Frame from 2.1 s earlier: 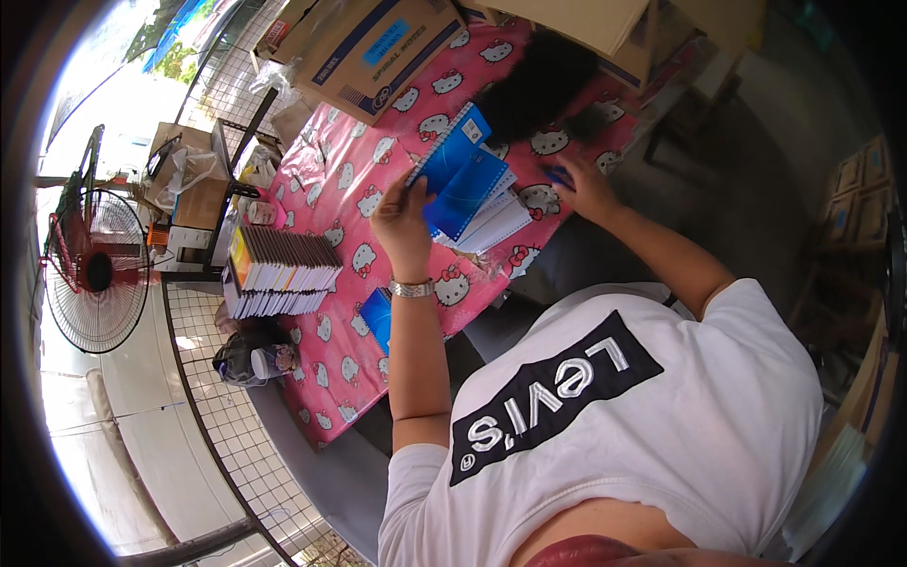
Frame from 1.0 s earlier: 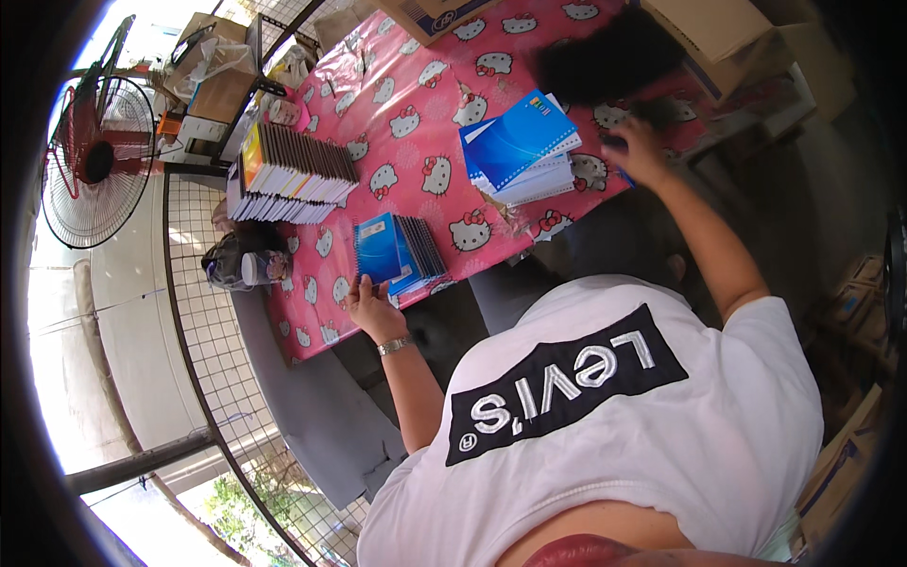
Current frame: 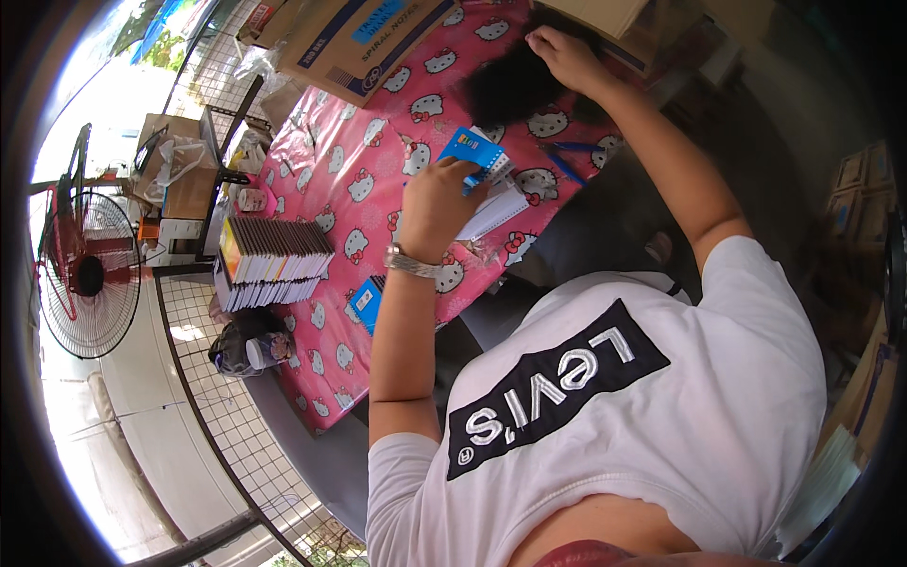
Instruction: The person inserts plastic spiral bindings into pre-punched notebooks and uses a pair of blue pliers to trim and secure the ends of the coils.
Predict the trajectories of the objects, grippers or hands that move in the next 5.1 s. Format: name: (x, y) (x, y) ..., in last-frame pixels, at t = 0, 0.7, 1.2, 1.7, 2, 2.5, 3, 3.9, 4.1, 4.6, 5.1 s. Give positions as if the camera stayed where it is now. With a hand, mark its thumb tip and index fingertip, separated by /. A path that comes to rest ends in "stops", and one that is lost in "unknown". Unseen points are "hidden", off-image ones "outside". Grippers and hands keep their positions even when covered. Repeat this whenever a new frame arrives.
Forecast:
blue spiral notebook: (472, 156) (473, 159) (460, 162) (480, 167) (488, 167) (489, 167) (469, 172) (451, 166) (453, 163) (435, 147) (438, 146)
blue-handled pliers: (565, 156) (565, 156) (565, 156) (565, 156) (565, 156) (565, 156) (565, 156) (565, 156) (565, 156) (556, 154) (455, 185)
dark rubber pad: (588, 111) (588, 111) (588, 111) (588, 111) (588, 111) (548, 119) (474, 139) (434, 120) (429, 137) (604, 105) (604, 105)
black spiral coil: hidden (508, 111) (499, 121) (487, 134) (478, 137) (464, 143) (462, 153) (439, 151) (437, 153) (419, 131) (429, 134)
left hand: (483, 190)/(476, 171) (463, 174)/(461, 157) (441, 153)/(439, 132) (459, 162)/(460, 145) (460, 159)/(463, 140) (464, 169)/(462, 154) (451, 171)/(440, 156) (415, 174)/(407, 161) (413, 175)/(406, 162) (391, 171)/(397, 166) (408, 171)/(402, 161)
right hand: (531, 44)/(526, 39) (534, 131)/(515, 123) (483, 156)/(472, 129) (497, 139)/(479, 134) (499, 149)/(482, 137) (526, 105)/(522, 95) (483, 131)/(458, 127) (443, 116)/(417, 122) (446, 138)/(435, 137) (564, 164)/(566, 129) (482, 204)/(465, 154)

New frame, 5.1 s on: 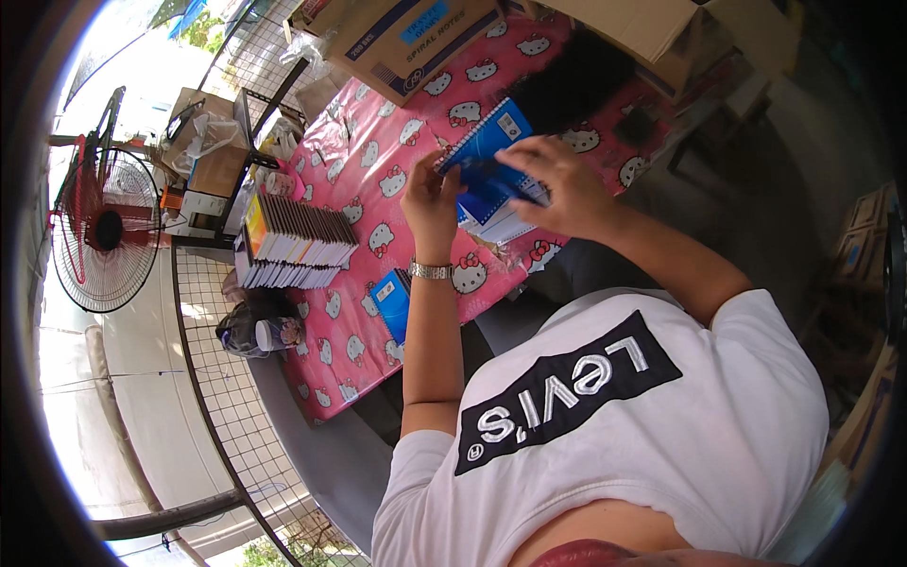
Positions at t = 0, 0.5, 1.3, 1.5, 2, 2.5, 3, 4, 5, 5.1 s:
blue spiral notebook: (485, 142) (476, 139) (396, 306) (393, 307) (396, 291) stops
blue spiral notebook: (486, 203) (486, 203) (486, 203) (486, 203) (519, 151) (525, 149) (523, 152) (516, 150) (531, 167) (540, 166)
blue-handled pliers: (496, 180) (487, 198) (598, 176) stops
black spiral coil: hidden hidden hidden hidden hidden (552, 123) (549, 127) hidden (511, 161) (519, 160)
left hand: (448, 166)/(442, 156) (445, 183)/(438, 171) (390, 299)/(375, 285) (387, 303)/(375, 293) (515, 195)/(511, 173) (507, 188)/(508, 172) (509, 187)/(509, 174) (479, 155)/(482, 141) (500, 176)/(496, 161) (504, 177)/(500, 159)
right hand: (518, 203)/(507, 154) (491, 217)/(476, 188) (568, 90)/(573, 78) (566, 88)/(568, 78) (562, 70)/(553, 60) (578, 133)/(560, 126) (577, 139)/(558, 134) (560, 127)/(546, 121) (538, 166)/(517, 155) (534, 164)/(515, 147)

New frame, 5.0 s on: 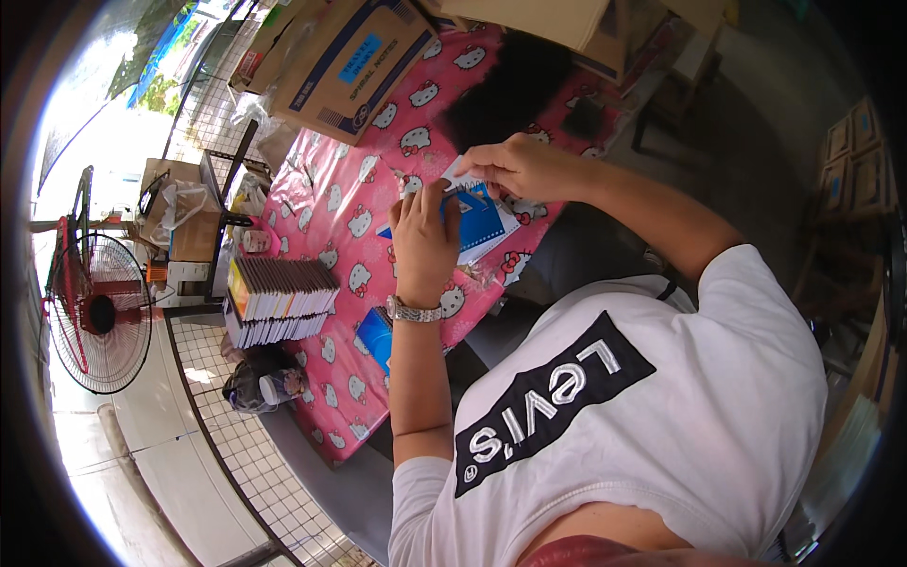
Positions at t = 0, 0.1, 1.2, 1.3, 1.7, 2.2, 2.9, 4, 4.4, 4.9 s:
blue spiral notebook: (456, 201) (461, 200) (451, 210) (447, 209) (439, 200) (434, 203) (416, 174) (352, 326) (372, 336) (372, 336)
blue-handled pliers: (554, 177) (554, 177) (554, 177) (554, 177) (554, 177) (554, 177) (547, 175) (523, 161) (545, 171) (545, 171)
dark rubber pad: (582, 118) (582, 118) (442, 156) (439, 174) (405, 188) (398, 186) (570, 120) stops
black spiral coil: (459, 184) (465, 183) (445, 195) (444, 193) (435, 192) (429, 197) (411, 167) (340, 336) hidden hidden
left hand: (452, 201)/(445, 188) (455, 202)/(448, 185) (443, 210)/(426, 198) (435, 214)/(420, 201) (415, 222)/(402, 214) (414, 223)/(399, 215) (399, 210)/(392, 204) (357, 355)/(352, 354) (388, 370)/(380, 373) (486, 236)/(469, 205)
right hand: (486, 183)/(464, 178) (481, 184)/(458, 171) (445, 169)/(436, 170) (437, 167)/(426, 171) (413, 175)/(408, 183) (413, 184)/(407, 185) (552, 184)/(550, 156) (535, 174)/(527, 147) (524, 73)/(527, 62) (526, 78)/(521, 74)

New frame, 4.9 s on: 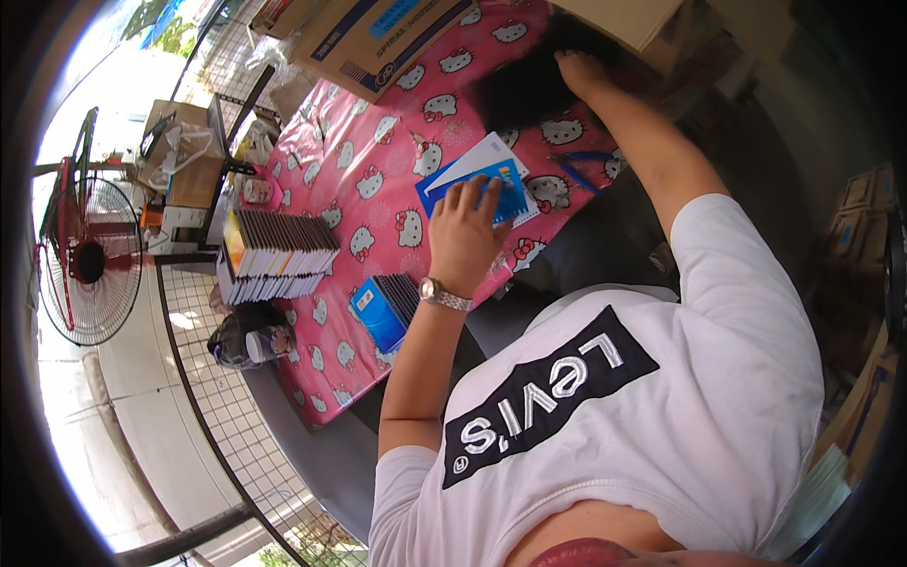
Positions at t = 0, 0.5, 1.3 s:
left hand: (507, 219)/(495, 184) (471, 221)/(489, 187) (445, 186)/(446, 163)
right hand: (568, 63)/(563, 58) (554, 45)/(542, 33) (530, 161)/(515, 133)

